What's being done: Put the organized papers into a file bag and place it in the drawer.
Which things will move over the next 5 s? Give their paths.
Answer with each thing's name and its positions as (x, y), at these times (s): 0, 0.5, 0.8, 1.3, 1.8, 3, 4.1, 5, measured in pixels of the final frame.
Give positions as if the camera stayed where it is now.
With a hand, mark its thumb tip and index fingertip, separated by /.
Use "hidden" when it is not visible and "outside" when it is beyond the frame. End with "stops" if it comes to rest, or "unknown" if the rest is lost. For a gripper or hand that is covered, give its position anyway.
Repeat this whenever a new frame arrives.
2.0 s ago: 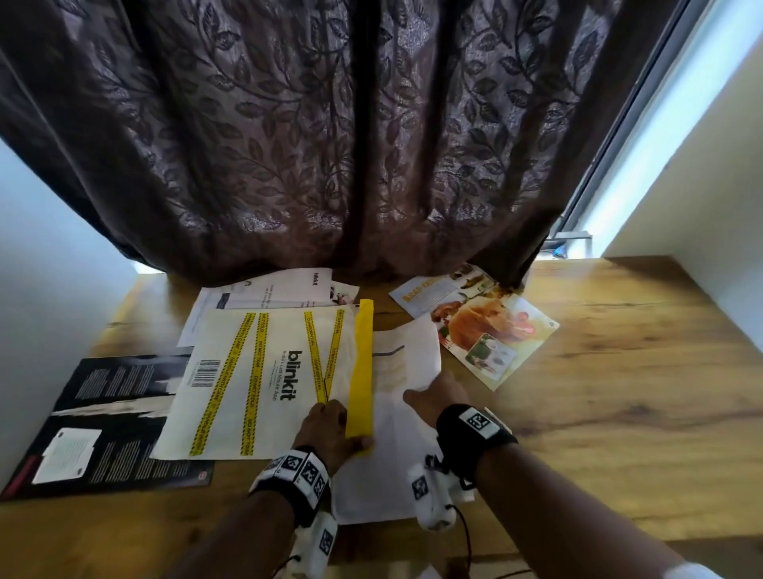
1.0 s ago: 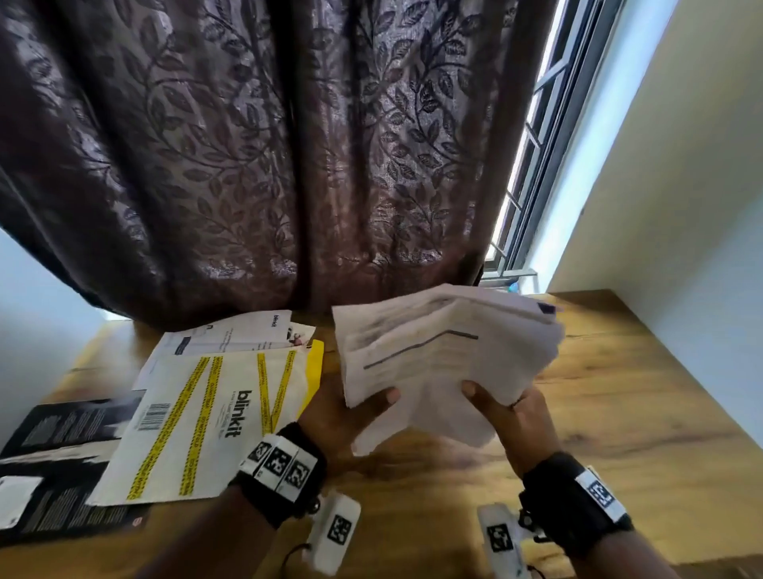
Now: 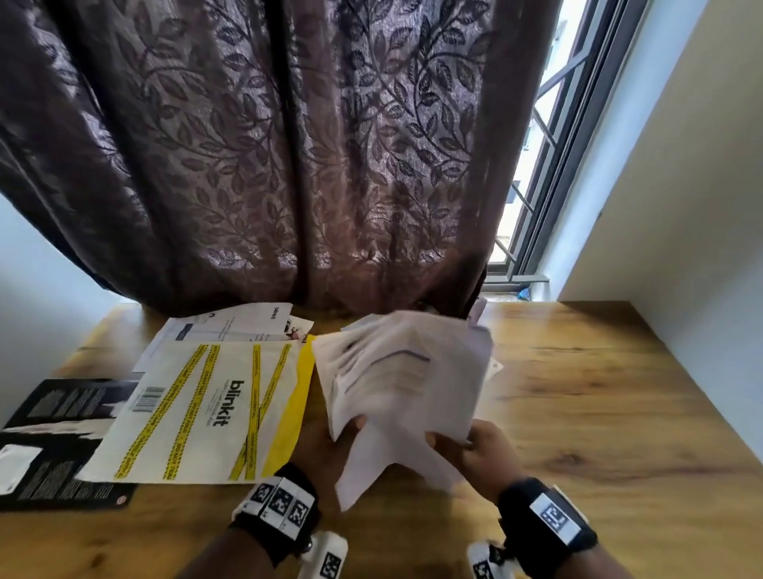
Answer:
stack of white printed papers: (403, 392) (337, 366) (343, 372) (421, 381) (411, 368) (416, 458) (413, 436) (402, 409)
white and yellow blinkit file bag: (203, 408) (203, 408) (203, 408) (205, 409) (251, 402) (252, 382) (245, 388) (325, 378)
left hand: (366, 416)/(358, 402) (320, 393)/(319, 376) (325, 396)/(324, 385) (308, 418)/(267, 388) (343, 428)/(341, 435) (331, 436)/(326, 386) (306, 428)/(334, 398) (360, 417)/(382, 398)
right hand: (428, 437)/(433, 442) (371, 411)/(381, 391) (380, 410)/(386, 391) (446, 426)/(452, 416) (436, 417)/(441, 405) (455, 482)/(462, 461) (442, 457)/(449, 444) (375, 415)/(383, 420)

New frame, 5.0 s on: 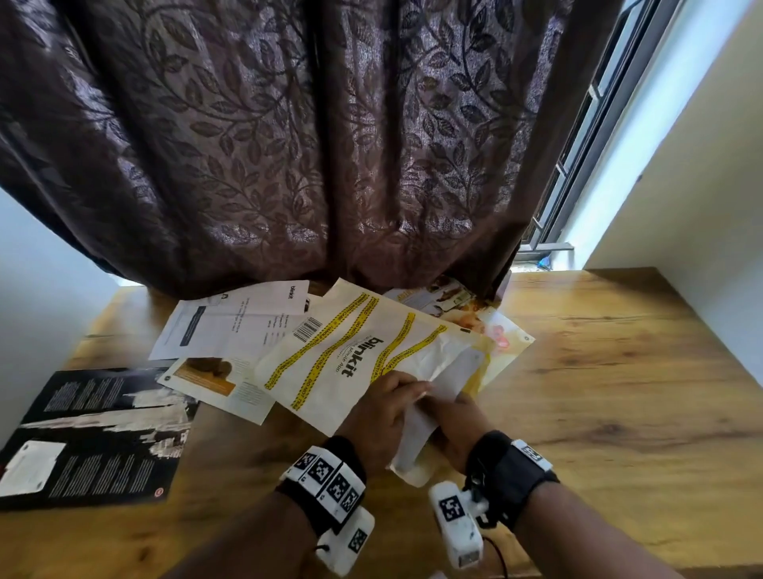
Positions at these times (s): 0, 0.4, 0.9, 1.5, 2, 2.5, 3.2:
white and yellow blinkit file bag: (364, 362) (359, 373) (359, 386) stops
left hand: (407, 401)/(428, 380) (419, 417)/(429, 408) (413, 445)/(419, 432) (390, 451)/(386, 447) (388, 458)/(381, 434) (396, 476)/(420, 439) (375, 510)/(378, 468)
right hand: (417, 396)/(422, 400) (412, 423)/(403, 418) (490, 422)/(469, 403) (446, 408)/(442, 385) (436, 409)/(443, 391) (419, 450)/(421, 405) (442, 405)/(462, 369)

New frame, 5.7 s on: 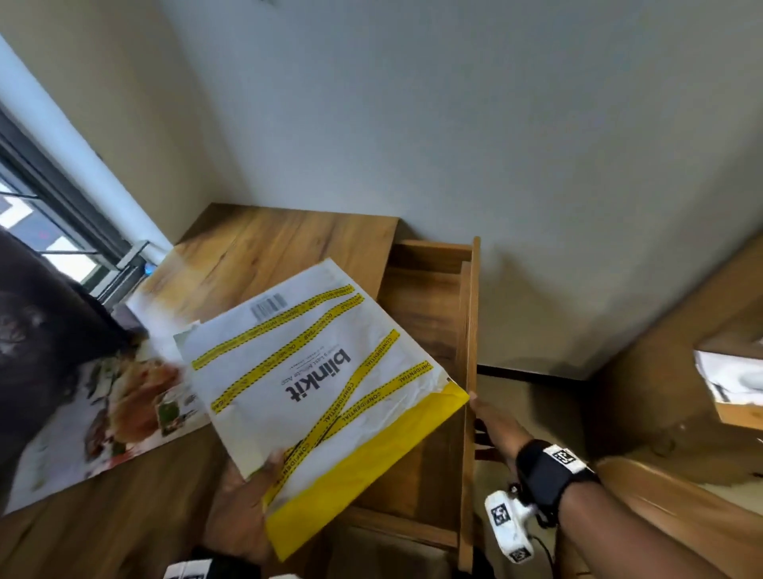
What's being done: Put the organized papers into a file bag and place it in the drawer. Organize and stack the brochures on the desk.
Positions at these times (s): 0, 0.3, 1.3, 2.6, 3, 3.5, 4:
white and yellow blinkit file bag: (316, 388) (396, 400) (424, 375) (372, 372) hidden hidden hidden
wooden desk drawer: (427, 388) (457, 395) (457, 395) (414, 383) (370, 341) hidden hidden
left hand: (281, 448)/(267, 414) (351, 443)/(341, 419) (344, 451)/(323, 404) (355, 448)/(328, 406) (358, 450)/(325, 406) (356, 444)/(327, 403) (253, 480)/(239, 463)
right hand: (468, 388)/(454, 404) (518, 370)/(486, 390) (476, 389)/(471, 358) (432, 370)/(466, 361) (374, 352)/(381, 357) (368, 346)/(362, 365) (304, 343)/(303, 356)

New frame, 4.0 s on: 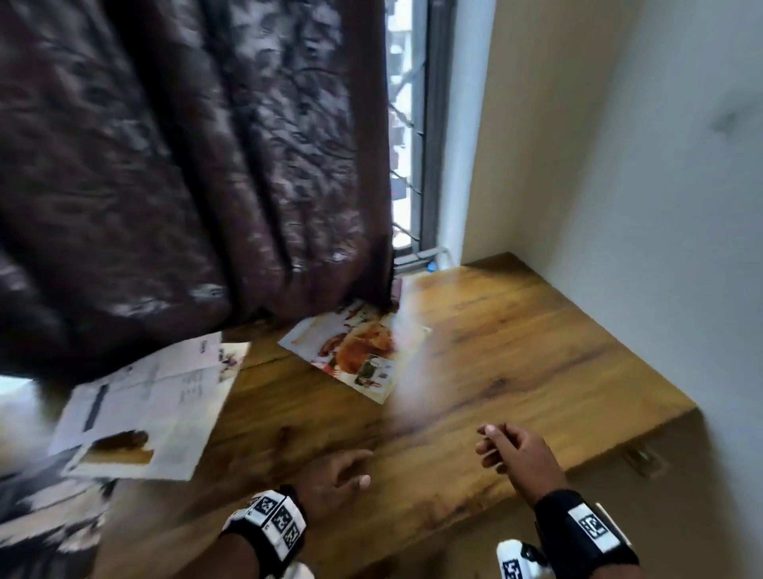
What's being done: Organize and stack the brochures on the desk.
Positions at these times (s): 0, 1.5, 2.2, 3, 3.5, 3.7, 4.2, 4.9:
white blinkit printed sheet: (141, 392) (144, 374) (254, 386) (286, 442) (276, 445) (282, 449) (289, 444) (289, 444)
left hand: (372, 478)/(375, 454) (81, 404)/(70, 399) (244, 424)/(249, 408) (265, 500)/(239, 427) (263, 527)/(243, 437) (260, 531)/(241, 437) (262, 524)/(247, 443) (327, 510)/(294, 421)
right hand: (491, 431)/(480, 439) (265, 414)/(265, 426) (312, 403)/(317, 379) (334, 431)/(332, 409) (199, 477)/(215, 419) (268, 464)/(264, 394) (261, 552)/(241, 451) (330, 506)/(320, 415)

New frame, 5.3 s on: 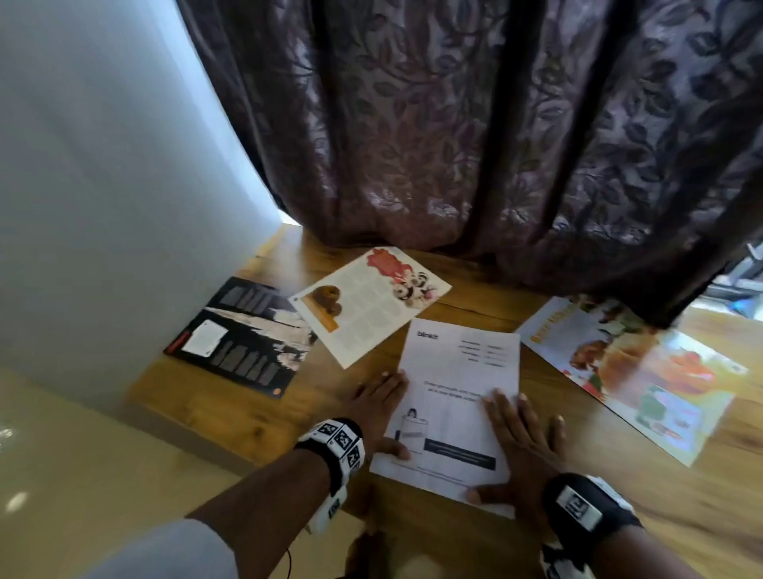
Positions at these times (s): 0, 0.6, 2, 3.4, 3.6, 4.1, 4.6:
black brochure with tower picture: (248, 334) (250, 333) (212, 320) (455, 408) (453, 411) stops
left hand: (412, 455)/(403, 375) (215, 355)/(200, 329) (168, 251)/(179, 254) (393, 438)/(404, 374) (391, 439)/(404, 379) (387, 449)/(404, 383) (385, 452)/(403, 384)
right hand: (463, 491)/(494, 395) (310, 419)/(327, 373) (267, 320)/(311, 293) (508, 430)/(516, 413) (508, 435)/(514, 416) (417, 435)/(444, 378) (421, 499)/(425, 411)

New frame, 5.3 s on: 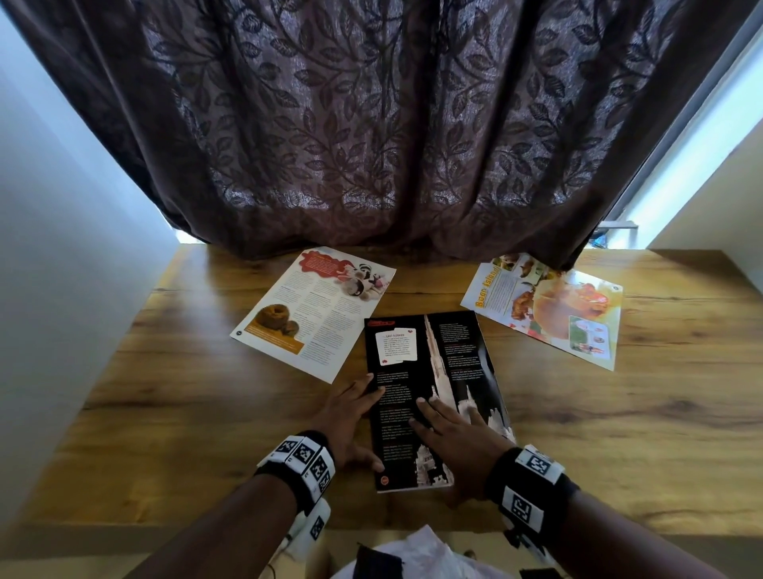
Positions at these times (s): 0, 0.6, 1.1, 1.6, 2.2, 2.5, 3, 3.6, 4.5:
white brochure with red and brown pictures: (316, 310) (316, 310) (316, 310) (316, 310) (312, 308) (305, 309) (283, 310) (317, 355) (440, 402)
left hand: (384, 460)/(380, 380) (388, 448)/(384, 375) (391, 469)/(378, 375) (405, 438)/(385, 382) (263, 340)/(240, 315) (259, 337)/(240, 321) (230, 343)/(232, 339) (280, 394)/(287, 367) (392, 429)/(370, 360)
right hand: (443, 497)/(412, 414) (368, 458)/(378, 375) (457, 423)/(479, 350) (458, 424)/(480, 351) (328, 420)/(326, 372) (320, 414)/(316, 375) (309, 382)/(327, 345) (380, 376)/(390, 358) (502, 430)/(504, 413)

